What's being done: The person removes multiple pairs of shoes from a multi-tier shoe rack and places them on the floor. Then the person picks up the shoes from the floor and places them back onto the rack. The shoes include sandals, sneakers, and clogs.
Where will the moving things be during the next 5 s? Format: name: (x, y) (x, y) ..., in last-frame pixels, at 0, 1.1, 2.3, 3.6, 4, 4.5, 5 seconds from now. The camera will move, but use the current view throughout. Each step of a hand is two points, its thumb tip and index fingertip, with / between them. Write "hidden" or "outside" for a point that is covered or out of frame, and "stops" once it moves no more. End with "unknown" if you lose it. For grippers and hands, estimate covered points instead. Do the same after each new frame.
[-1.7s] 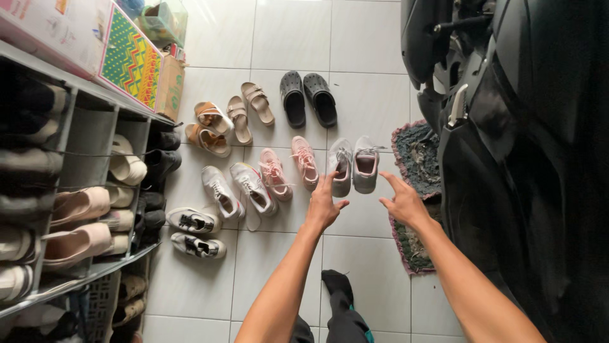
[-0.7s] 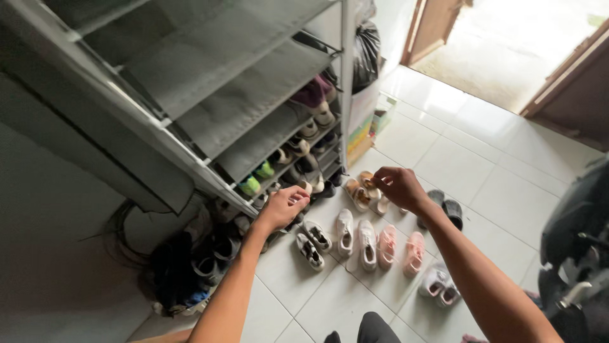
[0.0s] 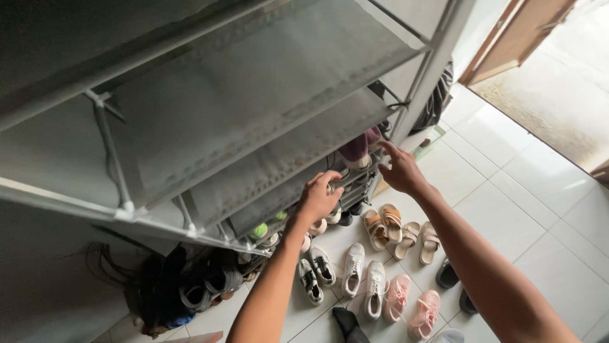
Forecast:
purple sneaker: (354, 152) hidden outside outside stops
purple sneaker: (372, 140) (352, 145) outside outside outside hidden hidden
left hand: (341, 190)/(337, 176) (324, 156)/(321, 145) outside outside outside/(268, 326) (271, 253)/(269, 248) (240, 229)/(229, 214)
right hand: (378, 166)/(379, 143) (359, 151)/(352, 133) outside outside outside/(335, 328) (316, 233)/(315, 220) (264, 208)/(256, 194)

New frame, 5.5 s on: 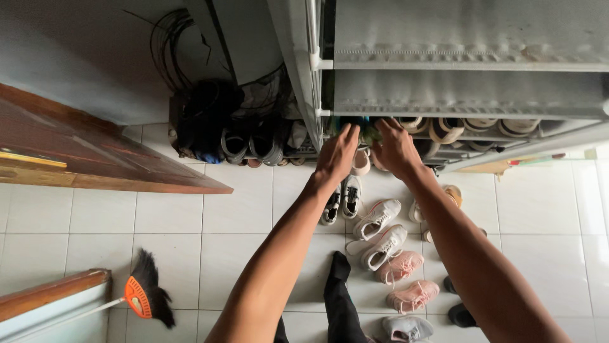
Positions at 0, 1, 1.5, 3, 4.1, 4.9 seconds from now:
lime green soccer shoe: (336, 127) (268, 206) (268, 201) stops
lime green soccer shoe: (366, 129) (292, 209) (294, 198) stops
black sneaker with tan toe: (411, 124) (411, 124) (411, 124) (404, 139) (317, 241) (291, 257)
black sneaker with tan toe: (446, 130) (446, 130) (446, 130) (424, 142) (344, 254) (307, 265)
left hand: (346, 145)/(353, 124) (255, 246)/(258, 231) (272, 250)/(275, 234) (415, 137)/(414, 130) (292, 299)/(297, 298) (253, 328)/(269, 315)
right hand: (375, 141)/(376, 125) (272, 247)/(271, 232) (318, 249)/(322, 231) (452, 151)/(447, 139) (310, 317)/(317, 305) outside/(292, 338)

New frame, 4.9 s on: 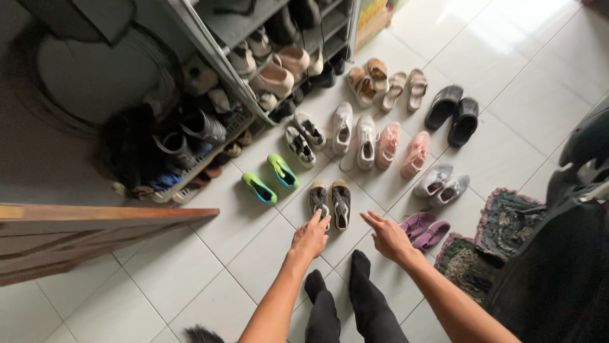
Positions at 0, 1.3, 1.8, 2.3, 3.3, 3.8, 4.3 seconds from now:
white and gray sneaker: outside outside outside outside (371, 190) (379, 193) (379, 193)
white and gray sneaker: outside outside outside outside (390, 201) (402, 196) (402, 196)
left hand: (326, 238)/(328, 217) outside outside outside (373, 203)/(380, 198) (365, 163)/(368, 152) (277, 122)/(281, 109)
right hand: (375, 235)/(361, 211) outside outside outside (391, 208)/(398, 197) (409, 169)/(414, 154) (367, 119)/(370, 105)

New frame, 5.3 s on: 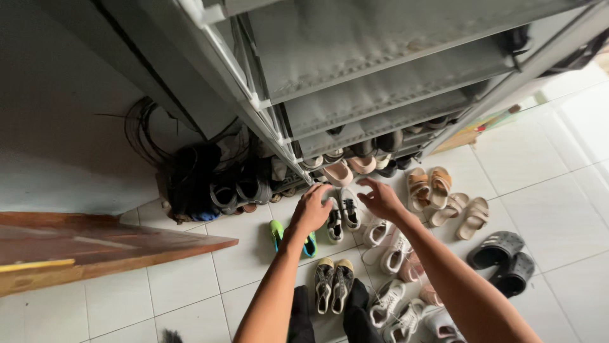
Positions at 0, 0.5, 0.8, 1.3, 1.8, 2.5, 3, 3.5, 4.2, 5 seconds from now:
off-white chunky sneaker: (312, 161) (310, 163) (309, 164) (344, 201) (375, 212) (355, 203) stops
off-white chunky sneaker: (333, 154) (327, 156) (328, 158) (373, 198) (397, 218) (372, 208) stops
black ankle boot: (362, 148) (362, 148) (362, 148) (362, 148) (362, 148) (362, 148) (362, 148) (362, 148) (371, 139) (383, 189)
black ankle boot: (389, 141) (389, 141) (389, 141) (389, 141) (389, 141) (389, 141) (389, 141) (389, 141) (387, 134) (405, 195)
left hand: (331, 201)/(331, 186) (316, 157)/(312, 144) (315, 165)/(315, 151) (358, 244)/(368, 232) (373, 236)/(384, 227) (370, 240)/(372, 234) (341, 220)/(339, 219) (373, 171)/(370, 168) (372, 129)/(364, 125) (402, 224)/(397, 224)
right hand: (360, 197)/(359, 182) (333, 150)/(329, 141) (333, 156)/(329, 144) (377, 241)/(379, 227) (394, 241)/(399, 232) (392, 240)/(396, 228) (394, 230)/(397, 222) (411, 174)/(413, 164) (392, 123)/(394, 118) (424, 230)/(432, 216)

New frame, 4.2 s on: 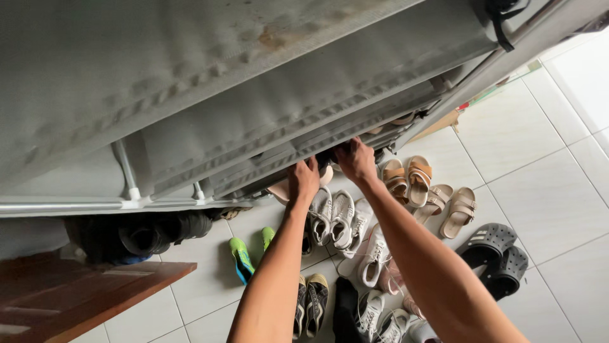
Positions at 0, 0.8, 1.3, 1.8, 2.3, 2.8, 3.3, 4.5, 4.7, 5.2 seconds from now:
black ankle boot: (321, 160) (332, 226) (385, 240) (379, 241) (370, 241) stops
black ankle boot: (343, 150) (370, 233) (410, 262) (404, 255) (394, 252) stops
navy sneaker with white stripes: (382, 156) (382, 156) (382, 156) (382, 156) (382, 156) (382, 156) hidden (386, 198) (399, 251) (425, 310)
navy sneaker with white stripes: (413, 144) (413, 144) (413, 144) (413, 144) (413, 144) (413, 144) hidden (426, 213) (438, 275) (446, 339)
left hand: (314, 155)/(305, 148) (348, 302)/(344, 295) (391, 282)/(386, 264) (389, 285)/(383, 260) (351, 330)/(353, 316) (301, 333)/(307, 312) (379, 185)/(377, 171) (383, 249)/(388, 231) (393, 307)/(402, 291) (423, 339)/(430, 334)
right hand: (338, 148)/(342, 139) (378, 305)/(389, 286) (408, 298)/(412, 294) (406, 302)/(415, 293) outside/(433, 340) (406, 332)/(406, 308) (418, 180)/(424, 163) (421, 264)/(425, 255) (432, 333)/(437, 321) outside

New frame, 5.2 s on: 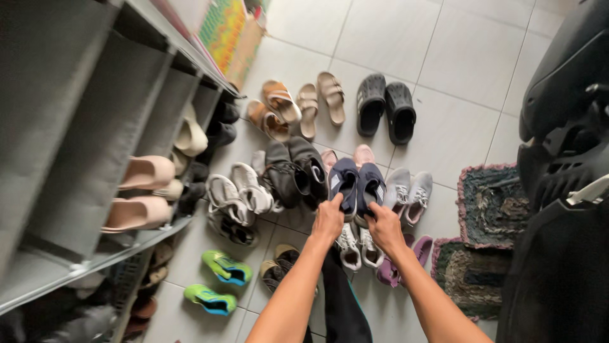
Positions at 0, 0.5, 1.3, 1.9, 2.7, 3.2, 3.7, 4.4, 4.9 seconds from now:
navy sneaker with white stripes: (343, 187) (345, 166) (345, 172) stops
navy sneaker with white stripes: (370, 191) (359, 164) (353, 171) stops
pale pink clog: (137, 213) (137, 213) (137, 213) (137, 213) (135, 218) (116, 231) (134, 253) (229, 269) (245, 247)
pale pink clog: (147, 172) (147, 172) (147, 172) (147, 172) (149, 184) (133, 196) (178, 228) (201, 220) (218, 223)
left hand: (338, 210)/(340, 201) (344, 199)/(337, 183) (191, 297)/(192, 296) (86, 296)/(86, 292) (149, 210)/(130, 216) (138, 232)/(129, 238) (157, 265)/(154, 266) (213, 247)/(202, 244) (271, 257)/(239, 260)
right hand: (366, 214)/(370, 208) (368, 199)/(369, 187) (224, 254)/(233, 245) (104, 250)/(98, 227) (154, 194)/(133, 175) (145, 214)/(148, 198) (206, 255)/(212, 243) (224, 239)/(225, 227) (238, 233)/(237, 222)

